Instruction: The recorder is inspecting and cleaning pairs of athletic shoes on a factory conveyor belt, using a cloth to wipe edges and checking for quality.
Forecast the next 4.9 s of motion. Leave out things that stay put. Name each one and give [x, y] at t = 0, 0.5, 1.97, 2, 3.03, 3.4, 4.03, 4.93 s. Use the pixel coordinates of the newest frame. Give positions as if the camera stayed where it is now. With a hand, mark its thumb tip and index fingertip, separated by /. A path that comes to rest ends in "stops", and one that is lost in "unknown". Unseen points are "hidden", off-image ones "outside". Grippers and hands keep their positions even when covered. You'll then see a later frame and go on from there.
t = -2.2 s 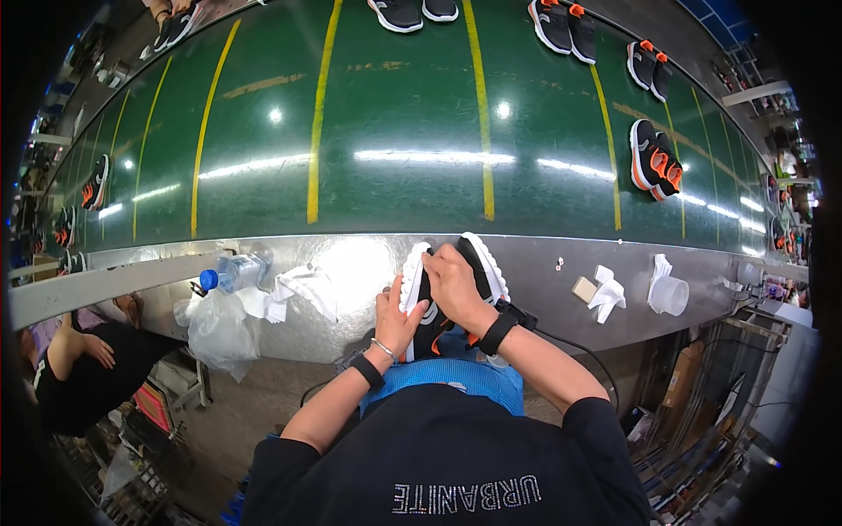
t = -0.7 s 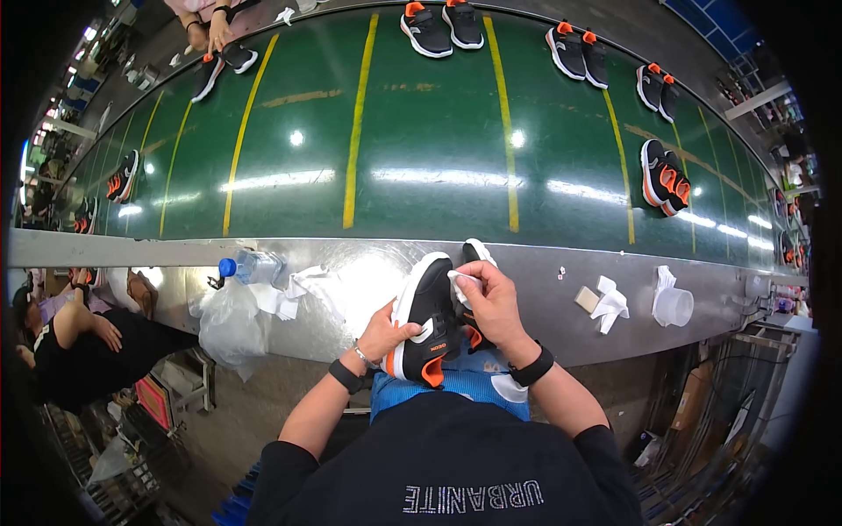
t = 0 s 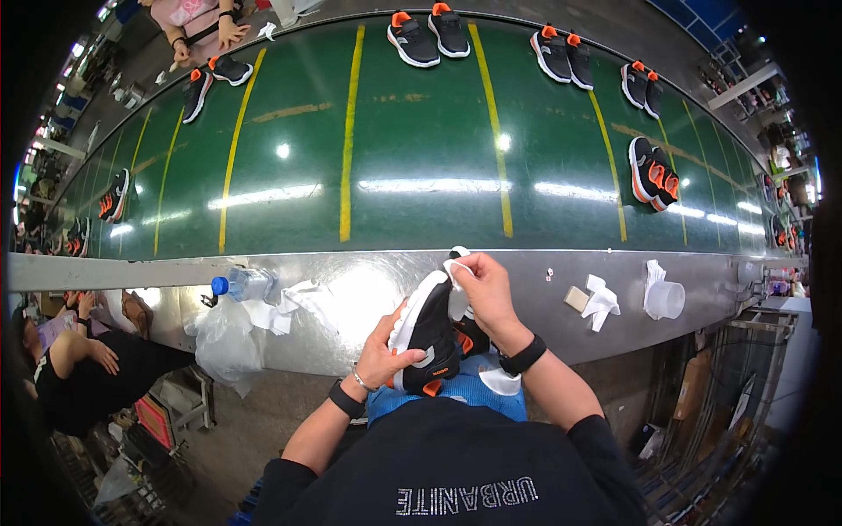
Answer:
black and orange sneaker: [426, 333] [427, 327] [417, 359] [417, 358] [417, 344] [413, 338] [431, 336] [482, 359]
white wiping cloth: [457, 289] [484, 301] [477, 300] [477, 305] [469, 267] [505, 308] [614, 307] [667, 300]
left hand: [422, 356]/[407, 309] [423, 347]/[412, 304] [438, 355]/[445, 359] [438, 355]/[445, 360] [432, 343]/[440, 350] [430, 340]/[440, 341] [504, 332]/[509, 329] [567, 293]/[571, 302]
right hand: [451, 268]/[452, 267] [484, 281]/[482, 277] [485, 314]/[480, 305] [486, 317]/[480, 308] [472, 268]/[469, 268] [512, 281]/[511, 276] [627, 293]/[626, 284] [672, 298]/[672, 295]

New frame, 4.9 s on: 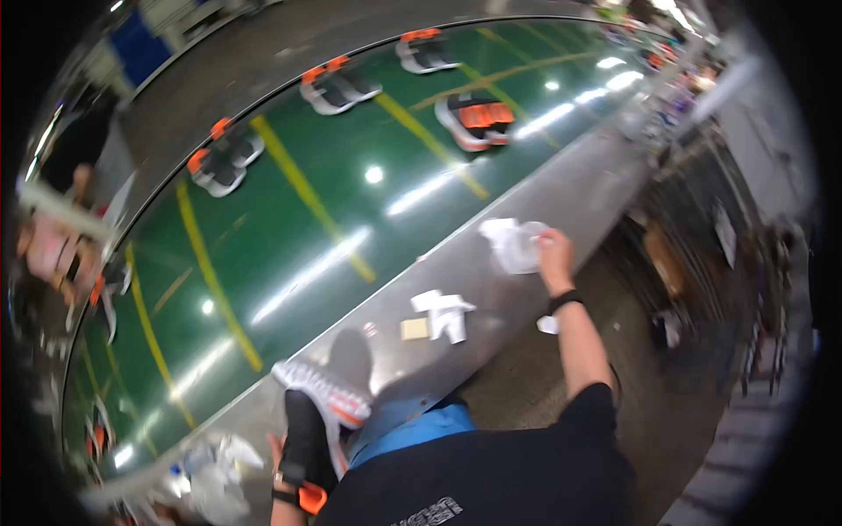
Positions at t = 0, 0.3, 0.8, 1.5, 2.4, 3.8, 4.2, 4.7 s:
black and orange sneaker: [309, 447] [342, 432] [337, 447] [306, 454] [306, 447] [250, 410] [261, 417] [268, 422]
black and orange sneaker: [329, 394] [329, 394] [329, 394] [329, 394] [329, 394] [329, 394] [329, 394] [340, 365]
white wiping cloth: [537, 245] [422, 322] [325, 388] [298, 408] [296, 391] [318, 446] [392, 341] [404, 350]
left hand: [365, 347]/[387, 347] [308, 417]/[333, 407] [307, 433]/[330, 423] [285, 443]/[305, 428] [279, 426]/[301, 417] [227, 407]/[238, 396] [230, 415]/[241, 407] [239, 419]/[249, 410]
right hand: [540, 239]/[539, 235] [424, 313]/[417, 304] [312, 395]/[313, 391] [283, 414]/[285, 405] [285, 394]/[281, 382] [309, 442]/[300, 439] [388, 347]/[381, 332] [335, 356]/[323, 364]

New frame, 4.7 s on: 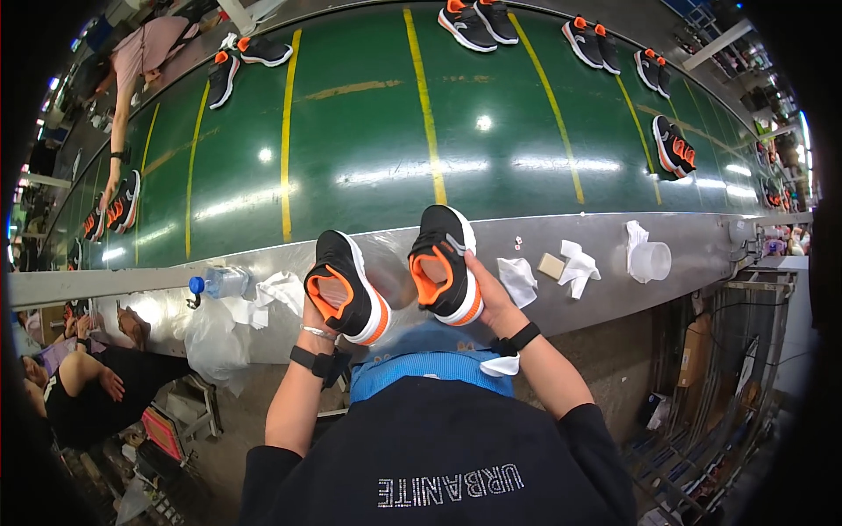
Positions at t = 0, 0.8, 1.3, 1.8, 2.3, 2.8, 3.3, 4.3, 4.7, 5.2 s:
black and orange sneaker: [346, 285] [378, 271] [376, 277] [370, 286] [365, 291] [366, 293] [380, 271] [365, 258] [368, 273] [358, 280]
black and orange sneaker: [445, 264] [457, 263] [467, 267] [433, 268] [427, 273] [422, 279] [428, 259] [441, 255] hidden hidden
left hand: [314, 268]/[331, 263] [346, 245]/[370, 246] [343, 250]/[370, 256] [343, 260]/[376, 268] [341, 267]/[368, 270] [345, 278]/[365, 261] [387, 293]/[365, 269] [354, 260]/[377, 253] [359, 270]/[372, 258] [361, 284]/[365, 261]
right hand: [468, 252]/[444, 255] [482, 260]/[442, 262] [480, 271]/[447, 275] [468, 265]/[443, 263] [465, 263]/[437, 266] [456, 275]/[433, 270] [437, 281]/[449, 260] [441, 277]/[428, 271] unknown

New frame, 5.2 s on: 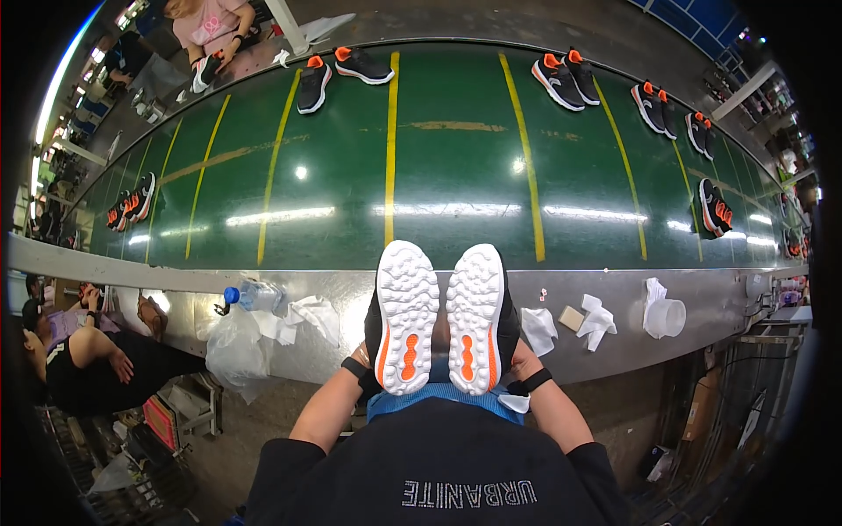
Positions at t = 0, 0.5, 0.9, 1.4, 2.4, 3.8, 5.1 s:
black and orange sneaker: [403, 317] [403, 325] [407, 305] [412, 317] [596, 186] [619, 229] [619, 229]
black and orange sneaker: hidden hidden [451, 306] [457, 311] [626, 183] [652, 220] [652, 220]
left hand: [406, 321]/[411, 299] [406, 325]/[410, 295] [397, 335]/[391, 313] [400, 348]/[389, 318] [436, 364]/[428, 355] [369, 407]/[364, 398] [154, 205]/[156, 198]

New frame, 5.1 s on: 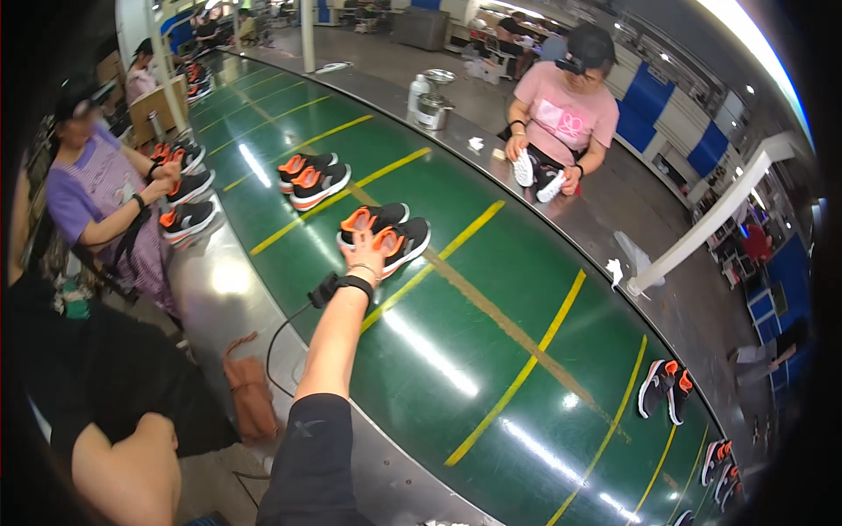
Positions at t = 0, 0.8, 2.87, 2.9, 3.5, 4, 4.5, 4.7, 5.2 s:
black and orange sneaker: [374, 222] [443, 286] outside outside outside outside outside outside outside
black and orange sneaker: [401, 246] [473, 273] outside outside outside outside outside outside outside
left hand: [378, 258]/[383, 247] [475, 322]/[459, 288] outside outside outside outside outside outside outside

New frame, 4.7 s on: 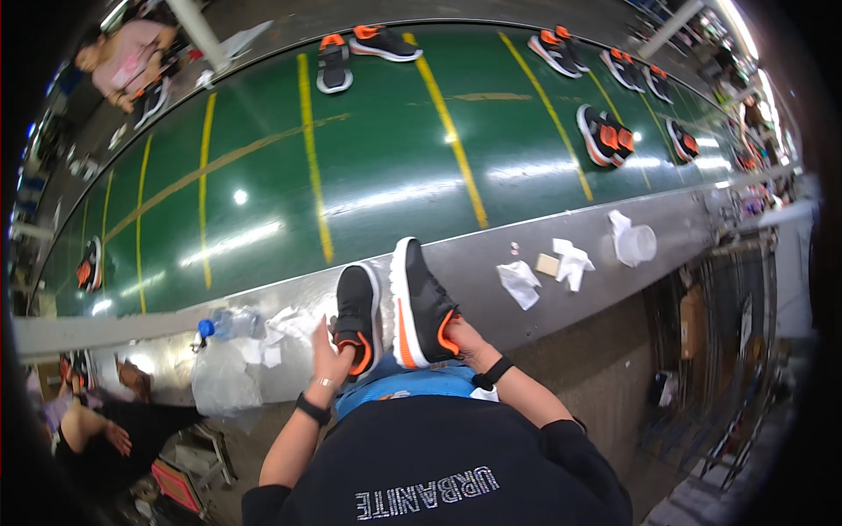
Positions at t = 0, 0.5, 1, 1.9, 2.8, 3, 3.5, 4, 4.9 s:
white wiping cloth: [518, 283] [516, 276] [609, 285] [630, 246] [486, 286] [478, 291] [477, 288] [478, 291] [521, 328]
black and orange sneaker: [357, 316] [377, 312] stops
black and orange sneaker: [421, 304] [412, 331] [429, 328] [440, 327] [469, 331] [469, 330] [471, 330] [470, 331] [473, 384]
left hand: [341, 347]/[323, 315] [402, 331]/[407, 322] [418, 327]/[425, 323] [433, 324]/[433, 316] [469, 333]/[458, 324] [471, 333]/[459, 322] [474, 334]/[458, 323] [472, 334]/[458, 323] [473, 357]/[467, 375]
right hand: [435, 328]/[423, 314] [502, 294]/[507, 276] [609, 263]/[606, 257] [630, 246]/[630, 244] [478, 289]/[473, 284] [470, 295]/[469, 292] [470, 291]/[470, 288] [469, 300]/[469, 297] [512, 344]/[507, 340]

